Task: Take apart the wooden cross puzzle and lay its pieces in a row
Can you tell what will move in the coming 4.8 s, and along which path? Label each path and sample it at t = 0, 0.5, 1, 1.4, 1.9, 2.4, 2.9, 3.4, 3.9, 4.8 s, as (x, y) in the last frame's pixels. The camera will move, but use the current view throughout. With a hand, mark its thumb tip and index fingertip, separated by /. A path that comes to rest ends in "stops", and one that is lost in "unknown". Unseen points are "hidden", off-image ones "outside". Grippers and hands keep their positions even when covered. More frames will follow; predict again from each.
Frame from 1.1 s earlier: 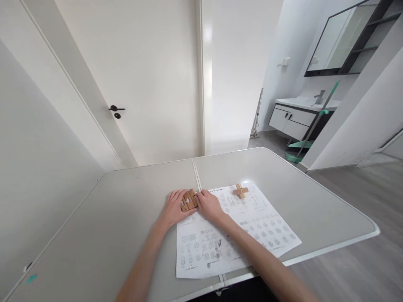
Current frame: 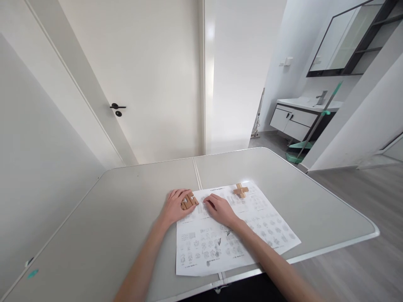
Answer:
light wooden cross puzzle piece: (241, 190) (241, 190) (241, 190) (241, 190) (241, 190) (241, 188) (216, 193) (211, 204) stops
light wooden cross puzzle piece: (241, 191) (241, 191) (241, 191) (241, 191) (241, 191) (241, 187) (216, 193) (210, 205) stops
light wooden cross puzzle piece: (240, 191) (240, 191) (240, 191) (240, 191) (240, 191) (241, 189) (215, 194) (209, 204) (208, 203) (206, 206)
left hand: (193, 205)/(193, 192) (193, 205)/(194, 195) (194, 205)/(193, 191) (194, 205)/(193, 192) (194, 205)/(192, 191) (194, 205)/(192, 192) (201, 202)/(200, 191) (211, 209)/(216, 199) (215, 215)/(210, 196) (214, 213)/(210, 193)
right hand: (208, 202)/(204, 204) (208, 202)/(204, 204) (208, 202)/(204, 204) (208, 202)/(204, 204) (227, 187)/(224, 191) (240, 185)/(238, 191) (217, 198)/(221, 213) (212, 214)/(211, 222) (211, 210)/(211, 214) (211, 208)/(209, 207)

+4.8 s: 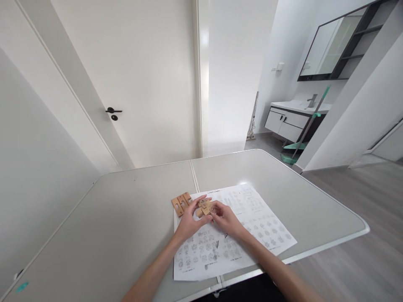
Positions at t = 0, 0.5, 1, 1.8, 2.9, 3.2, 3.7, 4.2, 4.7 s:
light wooden cross puzzle piece: (207, 208) (206, 208) (206, 208) (204, 210) (208, 210) (209, 209) (216, 201) (213, 204) (211, 204)
light wooden cross puzzle piece: (205, 209) (204, 208) (204, 210) (202, 210) (206, 213) (206, 213) (209, 218) (203, 212) (205, 213)
left hand: (212, 216)/(208, 196) (209, 214)/(208, 201) (209, 215)/(209, 201) (206, 217)/(208, 209) (210, 220)/(208, 207) (211, 221)/(208, 209) (213, 224)/(209, 208) (211, 218)/(207, 202) (205, 206)/(206, 209)
right hand: (209, 211)/(206, 210) (208, 214)/(211, 214) (209, 213)/(212, 212) (209, 212)/(210, 214) (211, 211)/(208, 208) (212, 210)/(208, 208) (218, 199)/(214, 199) (215, 202)/(212, 203) (211, 208)/(210, 204)

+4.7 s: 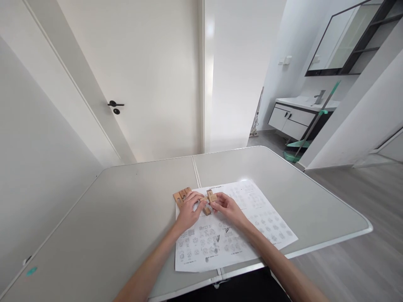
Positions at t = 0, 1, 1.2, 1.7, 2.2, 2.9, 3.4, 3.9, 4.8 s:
dark notched wooden piece: (188, 190) (188, 190) (188, 190) (188, 190) (188, 190) (190, 195) (191, 197) (190, 200) (190, 200)
light wooden cross puzzle piece: (212, 199) (211, 198) (212, 199) (213, 201) (216, 204) (214, 210) (210, 199) (202, 195) (203, 195)
light wooden cross puzzle piece: (207, 210) (207, 210) (207, 210) (208, 208) (211, 211) (210, 209) (205, 200) (199, 197) (199, 197)
light wooden cross puzzle piece: (202, 200) (198, 197) (196, 197) (200, 205) (206, 209) (205, 208) (202, 200) (195, 198) (195, 198)
left hand: (206, 200)/(207, 204) (198, 198)/(196, 200) (196, 199)/(194, 201) (201, 206)/(199, 207) (206, 220)/(202, 218) (194, 196)/(192, 191) (193, 198)/(194, 191) (173, 188)/(177, 186) (175, 188)/(176, 187)
right hand: (212, 203)/(211, 199) (214, 203)/(213, 201) (216, 204)/(215, 204) (215, 205)/(214, 205) (217, 208)/(218, 210) (204, 220)/(203, 198) (203, 208)/(199, 193) (205, 202)/(201, 186) (216, 188)/(218, 192)

